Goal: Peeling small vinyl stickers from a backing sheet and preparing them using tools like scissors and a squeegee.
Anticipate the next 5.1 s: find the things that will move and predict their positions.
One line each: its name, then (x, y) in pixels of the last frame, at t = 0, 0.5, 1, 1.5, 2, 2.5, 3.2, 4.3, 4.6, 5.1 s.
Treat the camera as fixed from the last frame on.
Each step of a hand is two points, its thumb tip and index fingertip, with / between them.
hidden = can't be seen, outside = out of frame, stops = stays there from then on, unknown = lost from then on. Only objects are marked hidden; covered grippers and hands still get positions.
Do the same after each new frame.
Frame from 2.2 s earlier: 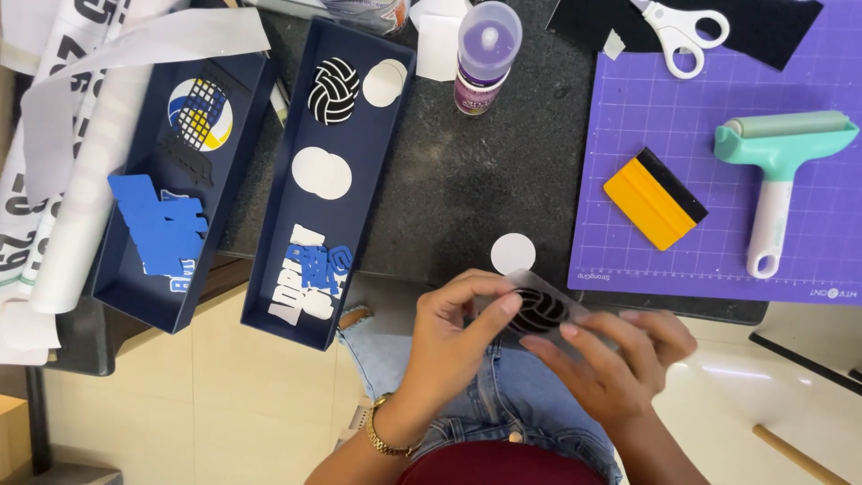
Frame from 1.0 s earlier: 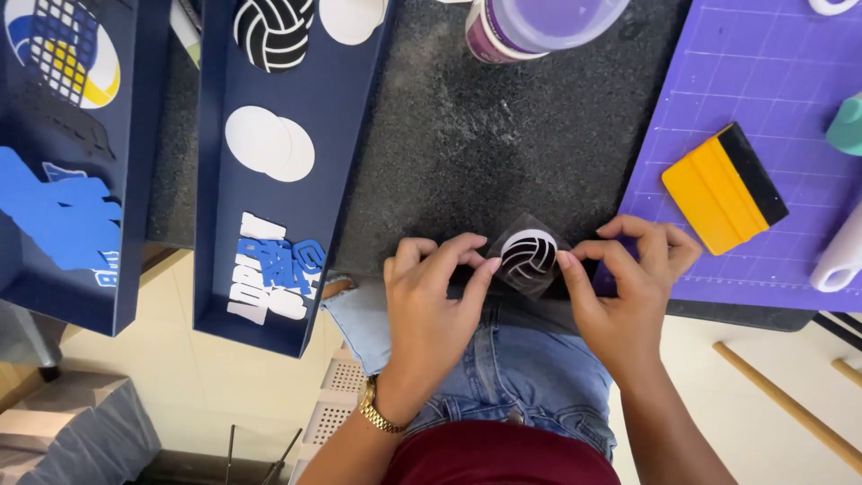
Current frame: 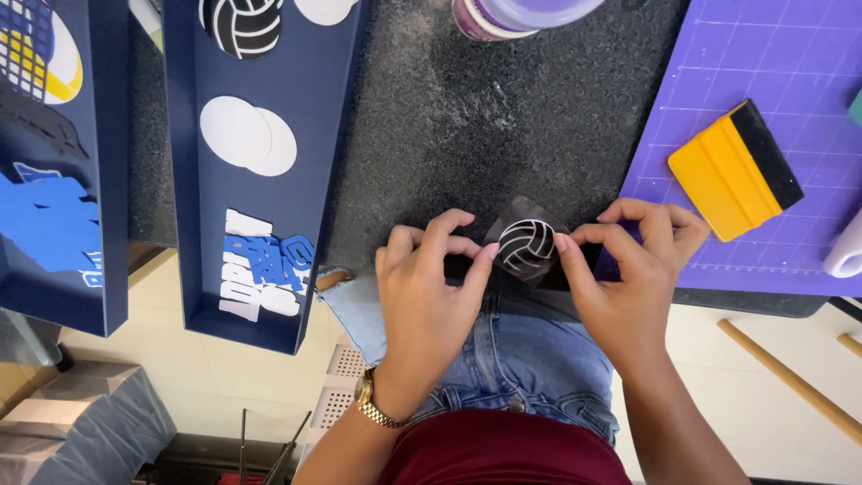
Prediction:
left hand: (492, 243)/(474, 221) (493, 248)/(471, 218) (492, 248)/(472, 218) (492, 247)/(473, 218) (492, 247)/(473, 217) (494, 246)/(473, 217) (495, 246)/(476, 219) (542, 305)/(531, 234) (540, 321)/(550, 252) (514, 325)/(502, 249)
right hand: (560, 230)/(575, 243) (560, 232)/(572, 240) (560, 230)/(571, 241) (561, 230)/(572, 240) (562, 229)/(570, 239) (562, 227)/(571, 239) (562, 227)/(570, 239) (562, 230)/(576, 249) (584, 232)/(615, 257) (530, 297)/(549, 226)

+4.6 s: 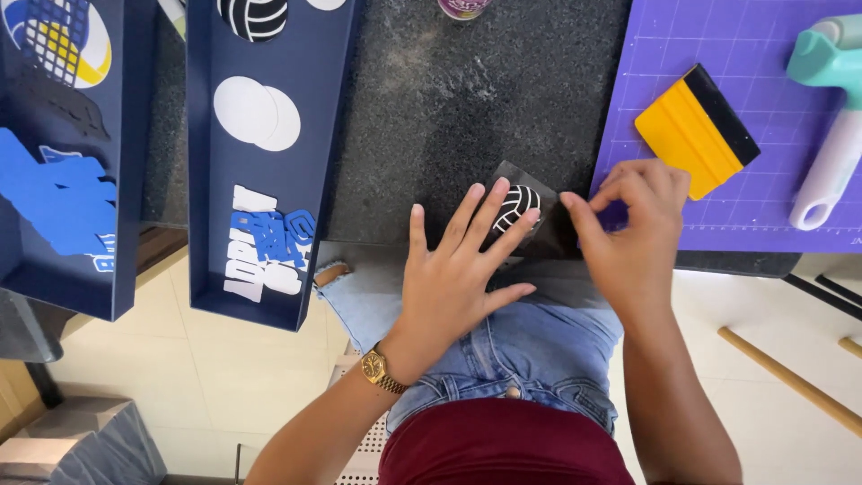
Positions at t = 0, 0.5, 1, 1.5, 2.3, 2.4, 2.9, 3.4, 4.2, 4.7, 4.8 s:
black volleyball vinyl sticker: (516, 210) (516, 210) (516, 210) (516, 210) (515, 231) (518, 238) (605, 387) (507, 230) (492, 191) stops
clear transfer tape square: (519, 205) (519, 205) (519, 205) (519, 205) (516, 225) (518, 230) (605, 360) (507, 223) (492, 179) stops
yellow squeegee with black edge: (696, 132) (696, 132) (696, 132) (696, 132) (696, 132) (696, 132) (696, 132) (696, 132) (510, 188) (493, 151) (489, 189)
left hand: (532, 287)/(536, 211) (507, 289)/(491, 212) (462, 265)/(472, 222) (463, 268)/(469, 227) (490, 232)/(492, 223) (490, 244)/(498, 236) outside (396, 399)/(392, 343) (487, 261)/(488, 228) (488, 259)/(482, 230) (487, 257)/(481, 231)
right hand: (566, 193)/(595, 211) (519, 250)/(533, 185) (537, 255)/(534, 239) (505, 181)/(503, 168) (511, 230)/(509, 205) (524, 250)/(509, 194) (598, 453)/(627, 478) (527, 266)/(537, 228) (488, 217)/(504, 136) (470, 179)/(476, 110) (467, 216)/(468, 157)

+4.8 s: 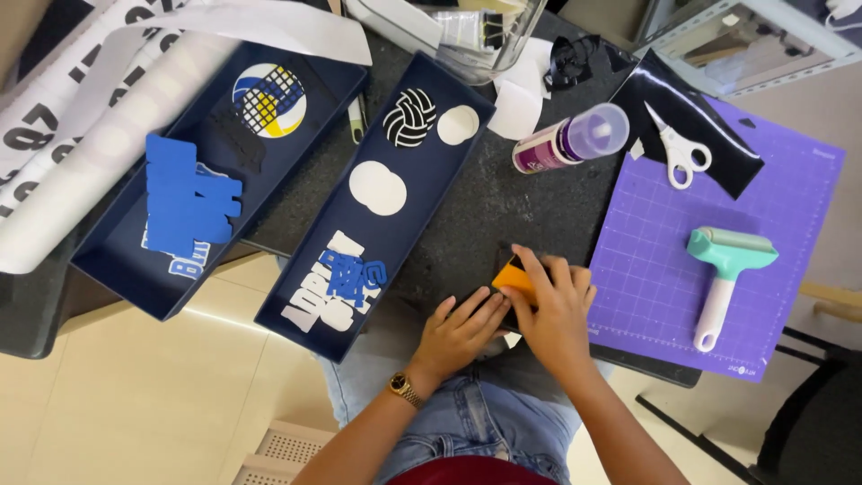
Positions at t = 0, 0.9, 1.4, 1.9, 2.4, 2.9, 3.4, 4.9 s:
black volleyball vinyl sticker: (518, 279) (518, 279) (518, 279) (518, 279) (518, 279) (518, 279) (518, 279) (566, 385)
clear transfer tape square: (505, 260) (505, 260) (505, 260) (505, 260) (505, 260) (505, 260) (505, 260) (553, 372)
yellow squeegee with black edge: (517, 278) (528, 275) (555, 267) (561, 271) (547, 256) (641, 269) (648, 294) (648, 294)
left hand: (506, 327)/(511, 304) (507, 327)/(510, 303) (506, 331)/(509, 306) (507, 331)/(510, 306) (509, 332)/(513, 305) (512, 331)/(515, 303) (510, 336)/(513, 308) (576, 396)/(570, 404)
right hand: (504, 291)/(516, 250) (513, 288)/(529, 249) (534, 277)/(564, 240) (542, 279)/(573, 247) (532, 265)/(561, 230) (620, 272)/(673, 242) (545, 268)/(551, 262) (576, 410)/(586, 383)

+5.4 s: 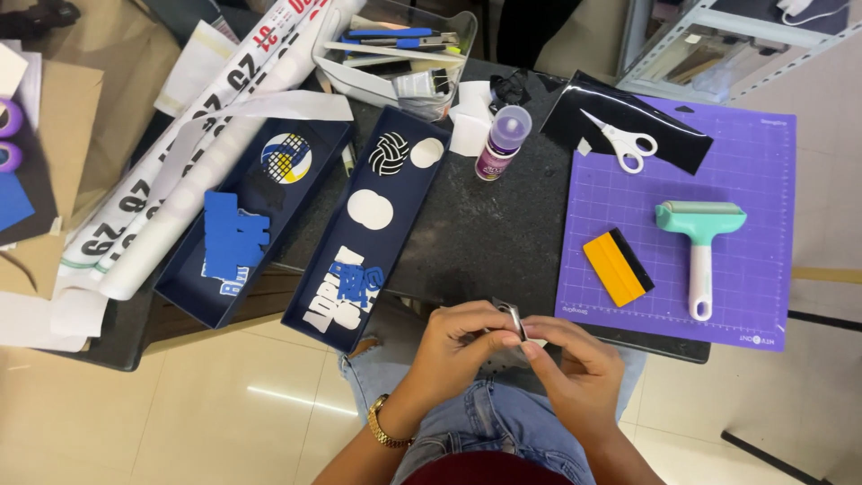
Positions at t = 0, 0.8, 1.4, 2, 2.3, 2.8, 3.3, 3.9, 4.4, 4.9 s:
black volleyball vinyl sticker: (515, 322) (537, 320) (549, 317) (562, 312) (568, 309) (545, 238) (389, 155) (396, 153) stops
clear transfer tape square: (509, 319) (527, 320) (532, 316) (524, 311) (519, 311) (446, 288) (428, 315) (417, 272) (457, 239) (495, 264)
left hand: (519, 333)/(522, 340) (528, 317)/(530, 325) (525, 310)/(522, 319) (512, 305)/(511, 311) (505, 302)/(501, 316) (437, 294)/(441, 295) (422, 317)/(434, 313) (430, 287)/(434, 281) (457, 260)/(461, 249) (483, 284)/(482, 269)
right hand: (524, 342)/(524, 332) (559, 323)/(557, 323) (579, 316)/(576, 315) (592, 312)/(590, 312) (599, 309)/(597, 312) (574, 242)/(568, 247) (394, 152)/(392, 147) (525, 202)/(521, 187) unknown

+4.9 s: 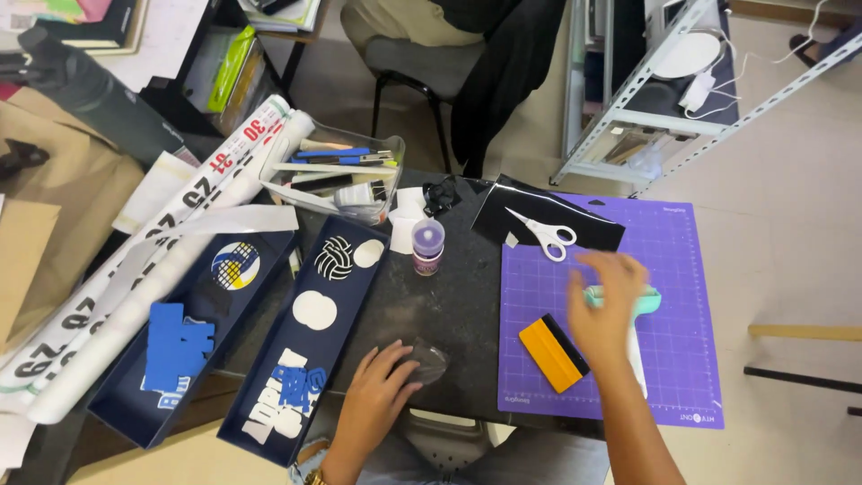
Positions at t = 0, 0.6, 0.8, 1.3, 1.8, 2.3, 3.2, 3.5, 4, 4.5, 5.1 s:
small white scissors: (545, 234) (537, 240) (542, 244) (550, 258) (656, 383) (672, 427) outside outside outside outside outside
glossy black vinyl sheet: (550, 221) (550, 221) (550, 221) (566, 226) (566, 202) (732, 344) outside outside outside outside outside
left hand: (416, 384)/(414, 368) (469, 326)/(473, 302) (525, 215)/(533, 186) (551, 236)/(561, 211) (556, 217)/(549, 188) (671, 397)/(745, 297) outside/(695, 473) outside outside outside outside
right hand: (577, 276)/(577, 266) (540, 249)/(551, 243) (546, 257)/(554, 240) (570, 276)/(574, 269) (651, 406)/(661, 403) (679, 476)/(648, 455) outside outside outside outside outside

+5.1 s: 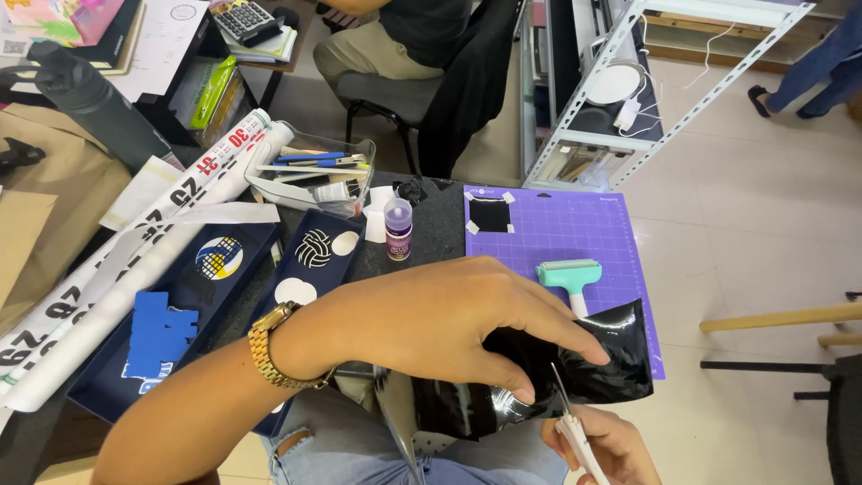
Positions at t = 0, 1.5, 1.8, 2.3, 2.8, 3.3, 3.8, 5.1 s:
small white scissors: (571, 426) (543, 405) (533, 391) (606, 364) (551, 330) (536, 321) stops
glossy black vinyl sheet: (536, 373) (532, 369) (522, 375) (559, 293) (491, 296) stops
small black vinyl piece: hidden hidden hidden (510, 192) (463, 232) (378, 299) (354, 369) (354, 369)
left hand: (530, 402)/(605, 363) (512, 376)/(585, 341) (505, 377)/(576, 343) (518, 222)/(507, 179) (475, 233)/(471, 210) (362, 309)/(365, 300) (330, 384)/(325, 368) (378, 346)/(374, 351)
right hand: (579, 471)/(563, 461) (543, 446)/(512, 403) (532, 435)/(510, 409) (590, 364)/(588, 362) (558, 349)/(574, 348) (457, 348)/(461, 335) (406, 349)/(407, 351) (404, 341)/(416, 359)

